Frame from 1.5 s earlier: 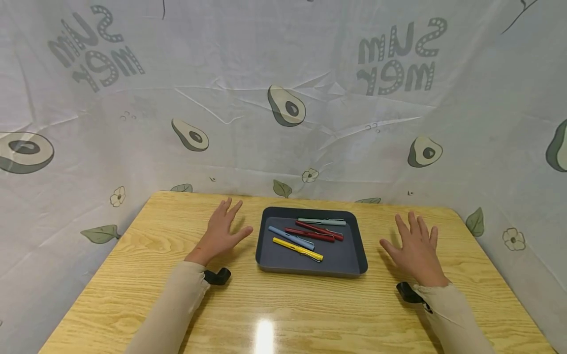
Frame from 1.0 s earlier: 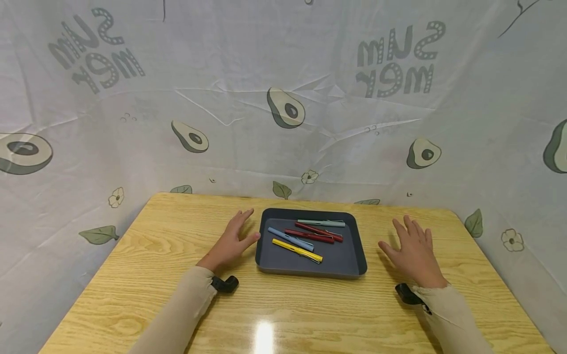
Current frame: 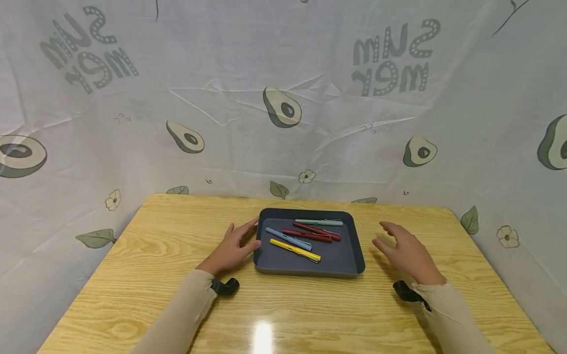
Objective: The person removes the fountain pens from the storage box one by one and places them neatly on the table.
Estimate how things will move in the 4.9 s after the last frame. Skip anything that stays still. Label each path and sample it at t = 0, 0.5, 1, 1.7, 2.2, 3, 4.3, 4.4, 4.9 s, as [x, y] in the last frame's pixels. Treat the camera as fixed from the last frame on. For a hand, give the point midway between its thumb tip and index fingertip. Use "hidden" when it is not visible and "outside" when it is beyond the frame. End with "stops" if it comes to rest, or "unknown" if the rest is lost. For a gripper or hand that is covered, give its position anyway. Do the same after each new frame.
red fountain pen: [307, 236] [307, 236] [307, 236] [307, 236] [307, 236] [308, 236] [314, 228] [315, 228] [324, 223]
right hand: [381, 232] [375, 231] [374, 224] [343, 235] [328, 233] [333, 241] [337, 232] [338, 231] [349, 227]

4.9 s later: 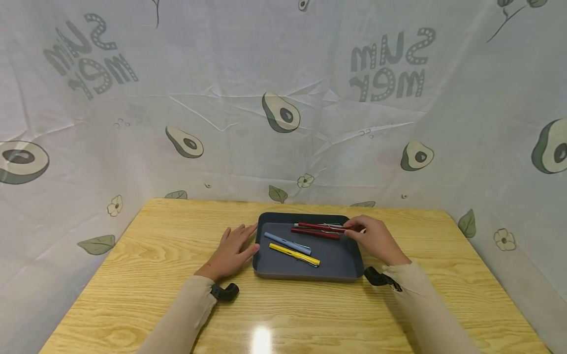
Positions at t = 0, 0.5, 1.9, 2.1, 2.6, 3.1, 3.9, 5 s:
red fountain pen: [323, 227] [329, 225] [352, 210] [356, 209] [362, 211] [363, 216] [371, 227] [359, 228]
right hand: [348, 231] [357, 230] [376, 221] [380, 221] [384, 222] [383, 226] [392, 238] [375, 247]

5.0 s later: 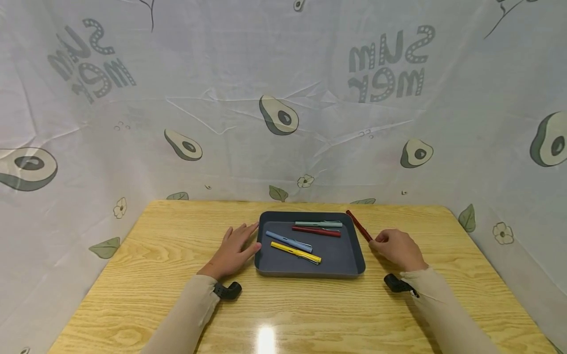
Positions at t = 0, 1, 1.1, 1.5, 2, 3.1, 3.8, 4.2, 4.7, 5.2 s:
right hand: [377, 246] [377, 229] [376, 227] [374, 224] [369, 225] [345, 224] [337, 227] stops

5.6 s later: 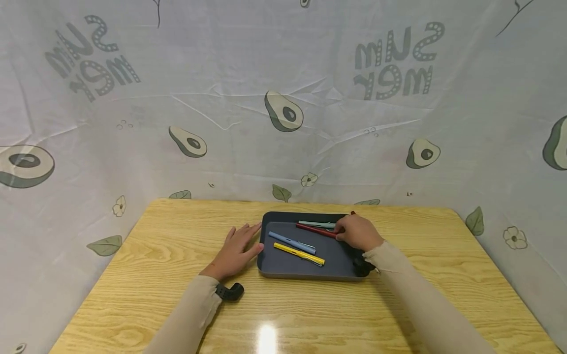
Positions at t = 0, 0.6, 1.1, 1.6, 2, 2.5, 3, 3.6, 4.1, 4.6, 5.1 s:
red fountain pen: [320, 231] [317, 227] [319, 220] [344, 219] [364, 216] [372, 218] [380, 220] [383, 226] [387, 232] [389, 235] [393, 234]
right hand: [340, 236] [338, 233] [340, 228] [362, 226] [380, 226] [385, 228] [389, 228] [391, 232] [392, 235] [392, 239] [391, 241]

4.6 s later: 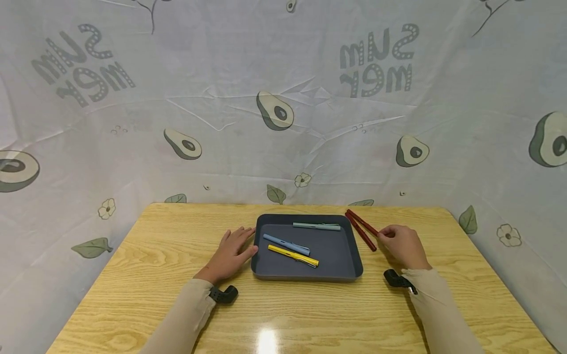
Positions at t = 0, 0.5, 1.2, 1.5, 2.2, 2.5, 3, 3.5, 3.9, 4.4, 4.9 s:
right hand: [383, 237] [382, 238] [387, 230] [385, 230] [377, 232] [374, 230] [368, 231] [363, 233] [357, 233] [348, 231] [337, 230]

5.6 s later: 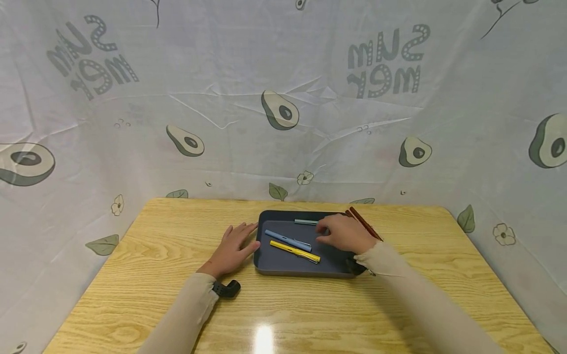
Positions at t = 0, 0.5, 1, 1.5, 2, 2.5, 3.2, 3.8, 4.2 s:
light blue fountain pen: [288, 240] [288, 240] [287, 241] [289, 242] [289, 239] [293, 234] [300, 231] [310, 227] [318, 223]
right hand: [321, 238] [313, 248] [312, 247] [315, 245] [313, 240] [317, 234] [324, 231] [335, 230] [344, 226]

